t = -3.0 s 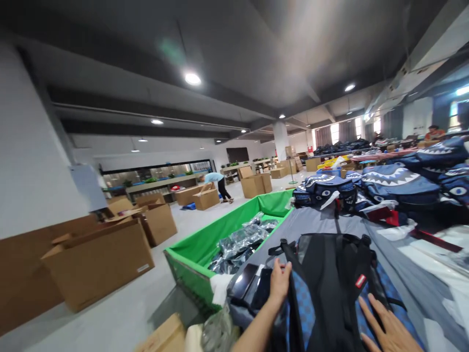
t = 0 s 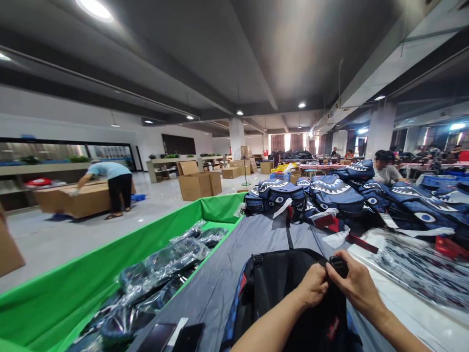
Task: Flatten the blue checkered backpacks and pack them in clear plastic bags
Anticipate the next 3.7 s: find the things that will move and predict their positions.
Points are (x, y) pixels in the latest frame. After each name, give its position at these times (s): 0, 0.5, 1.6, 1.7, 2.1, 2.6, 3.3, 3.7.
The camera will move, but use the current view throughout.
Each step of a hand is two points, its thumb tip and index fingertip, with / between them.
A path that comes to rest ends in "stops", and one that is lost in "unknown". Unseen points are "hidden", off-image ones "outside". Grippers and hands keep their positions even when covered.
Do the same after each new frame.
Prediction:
blue checkered backpack: (293, 308) (292, 322) (283, 311) (288, 298) (281, 295) (282, 325) (287, 343) (285, 325)
left hand: (332, 282)/(336, 282) (335, 296)/(337, 277) unknown
right hand: (329, 264)/(333, 264) (352, 255)/(356, 259) (296, 264)/(297, 250) (294, 266)/(293, 253) (296, 266)/(294, 255) (296, 279)/(293, 263) (299, 284)/(296, 281) (293, 271)/(293, 267)

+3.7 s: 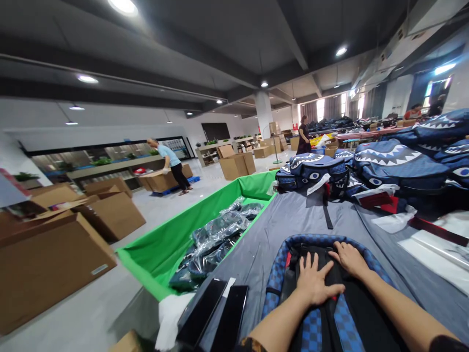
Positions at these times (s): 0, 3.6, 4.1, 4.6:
blue checkered backpack: (326, 303) (326, 275) stops
right hand: (334, 254)/(334, 249) outside (453, 270)/(464, 282) outside

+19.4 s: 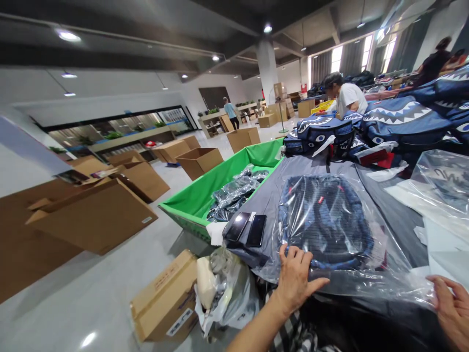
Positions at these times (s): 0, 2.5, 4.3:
left hand: (329, 280)/(313, 261) (318, 255)/(317, 260) (291, 254)/(290, 255)

